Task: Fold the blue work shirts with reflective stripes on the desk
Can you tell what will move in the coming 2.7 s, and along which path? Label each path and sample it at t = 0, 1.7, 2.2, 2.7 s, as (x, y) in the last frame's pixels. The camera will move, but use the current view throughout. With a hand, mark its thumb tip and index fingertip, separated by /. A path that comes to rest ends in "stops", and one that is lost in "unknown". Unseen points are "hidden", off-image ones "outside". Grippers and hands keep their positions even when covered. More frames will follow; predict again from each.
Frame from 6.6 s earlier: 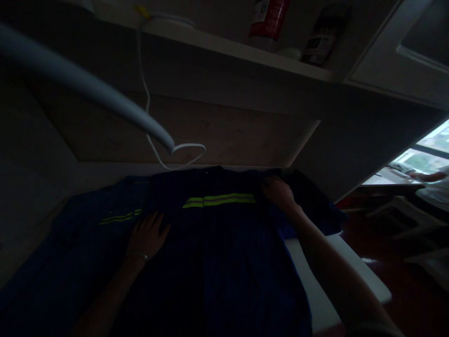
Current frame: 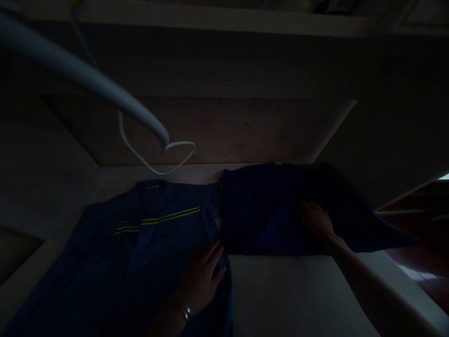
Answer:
lighter blue work shirt with thin reflective stripes: (137, 276) (169, 272) (168, 278) (158, 281)
left hand: (223, 269)/(223, 247) (83, 234)/(83, 237) (82, 234)/(86, 232) (95, 225)/(110, 222)
right hand: (298, 209)/(296, 205) (253, 218)/(251, 210) (274, 216)/(272, 204) (259, 218)/(259, 215)

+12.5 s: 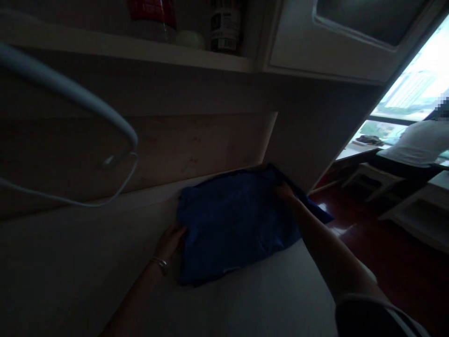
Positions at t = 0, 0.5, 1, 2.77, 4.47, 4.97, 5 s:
lighter blue work shirt with thin reflective stripes: (235, 223) (239, 223) (271, 307) outside outside outside outside
left hand: (188, 224)/(185, 223) (178, 228)/(181, 226) (186, 309)/(192, 306) outside unknown
right hand: (272, 185)/(275, 182) (291, 190)/(288, 189) (364, 263)/(356, 263) (143, 214)/(150, 203) outside (199, 316)/(192, 307) (206, 303)/(199, 298)

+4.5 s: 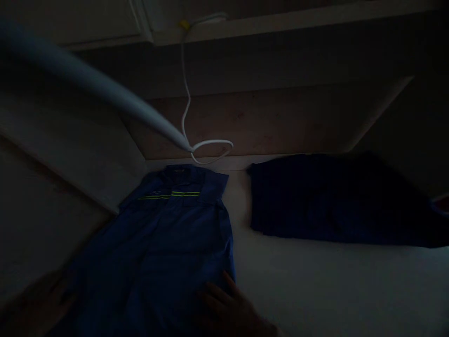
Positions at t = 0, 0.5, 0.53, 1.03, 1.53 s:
dark navy work shirt with wide reflective stripes: (326, 199) (326, 199) (326, 199) (326, 199) (317, 202)
lighter blue work shirt with thin reflective stripes: (161, 251) (182, 213) stops
right hand: (207, 334)/(193, 320) (275, 248)/(267, 242) (280, 244)/(272, 240) (285, 242)/(278, 245) (300, 234)/(293, 234)

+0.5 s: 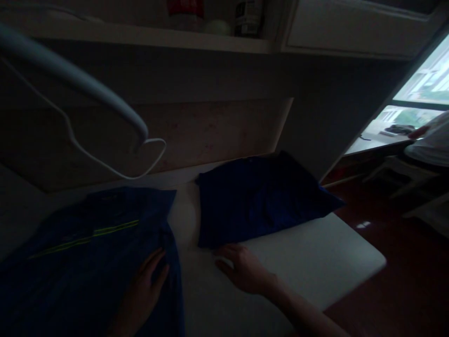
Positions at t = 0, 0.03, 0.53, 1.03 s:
left hand: (163, 262)/(162, 249) (166, 253)/(165, 243) (158, 211)/(150, 214) (210, 196)/(208, 195)
right hand: (219, 265)/(212, 259) (224, 257)/(218, 255) (232, 251)/(226, 256) (241, 240)/(237, 241)

